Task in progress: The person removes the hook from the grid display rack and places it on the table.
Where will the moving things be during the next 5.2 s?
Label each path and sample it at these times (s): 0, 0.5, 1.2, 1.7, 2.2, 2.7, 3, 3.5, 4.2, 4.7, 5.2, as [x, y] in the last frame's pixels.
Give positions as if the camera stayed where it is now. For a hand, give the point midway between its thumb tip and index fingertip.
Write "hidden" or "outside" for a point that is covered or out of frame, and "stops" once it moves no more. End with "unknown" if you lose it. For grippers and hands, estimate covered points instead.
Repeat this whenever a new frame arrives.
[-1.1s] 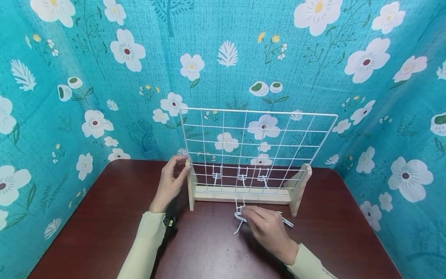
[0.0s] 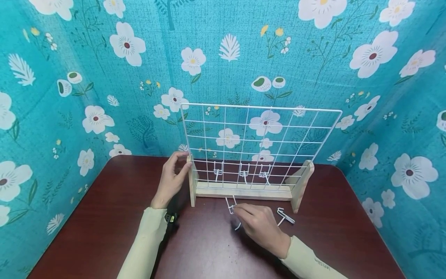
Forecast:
white metal hook: [232, 208] [229, 209] [227, 209] [225, 209] [223, 209] [220, 210] [219, 212] [218, 213] [218, 215] stops
right hand: [237, 212] [234, 212] [236, 214] [234, 213] [229, 213] [227, 217] [226, 224] [222, 228] [225, 228] [221, 220] [228, 210]

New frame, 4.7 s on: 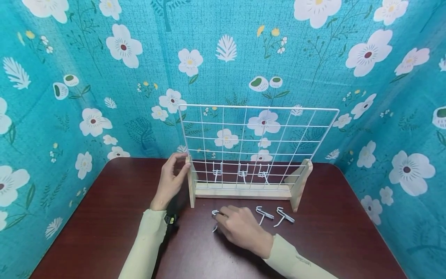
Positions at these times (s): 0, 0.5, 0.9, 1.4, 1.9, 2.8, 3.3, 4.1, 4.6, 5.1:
right hand: [221, 221] [228, 211] [237, 202] [248, 196] [258, 189] [268, 182] stops

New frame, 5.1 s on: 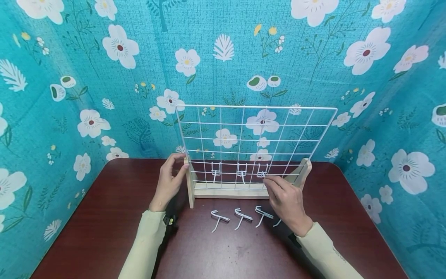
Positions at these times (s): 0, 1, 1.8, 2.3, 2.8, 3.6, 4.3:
white metal hook: [262, 174] [264, 171] [269, 176] [277, 180] [279, 186] [281, 198] [283, 208]
right hand: [269, 182] [271, 179] [277, 186] [283, 189] [286, 195] [289, 208] [295, 217]

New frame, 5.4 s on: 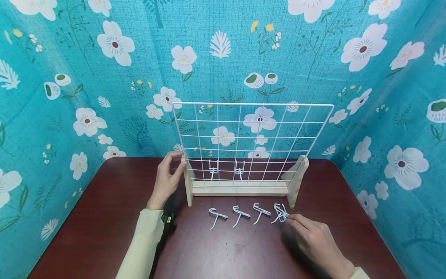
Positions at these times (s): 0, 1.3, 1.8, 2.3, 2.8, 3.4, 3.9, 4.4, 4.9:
white metal hook: [282, 215] [281, 224] [278, 228] [273, 229] [273, 230] [273, 229] [273, 237] stops
right hand: [292, 225] [294, 236] [290, 238] [284, 247] [281, 249] [282, 249] [275, 249] [264, 236] [263, 223]

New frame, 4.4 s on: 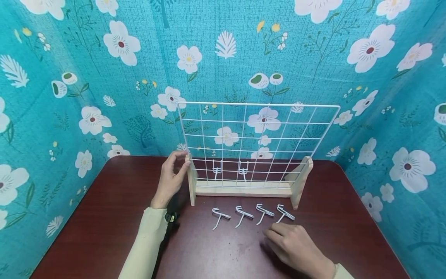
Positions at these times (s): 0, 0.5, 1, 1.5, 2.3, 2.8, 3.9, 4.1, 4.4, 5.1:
right hand: [268, 237] [267, 224] [265, 215] [263, 205] [262, 189] [258, 185] [251, 180] [250, 180] stops

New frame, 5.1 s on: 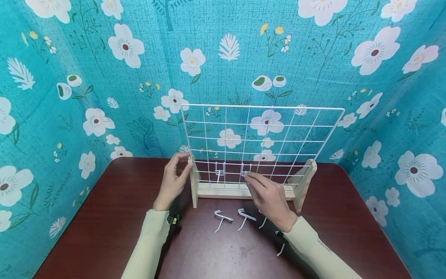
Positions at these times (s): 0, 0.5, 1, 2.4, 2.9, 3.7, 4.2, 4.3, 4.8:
white metal hook: [246, 173] [246, 173] [246, 174] [253, 174] [257, 180] [259, 189] [261, 197] [261, 197] [262, 204]
right hand: [250, 181] [250, 181] [250, 181] [258, 177] [262, 186] [264, 195] [266, 200] [266, 201] [267, 207]

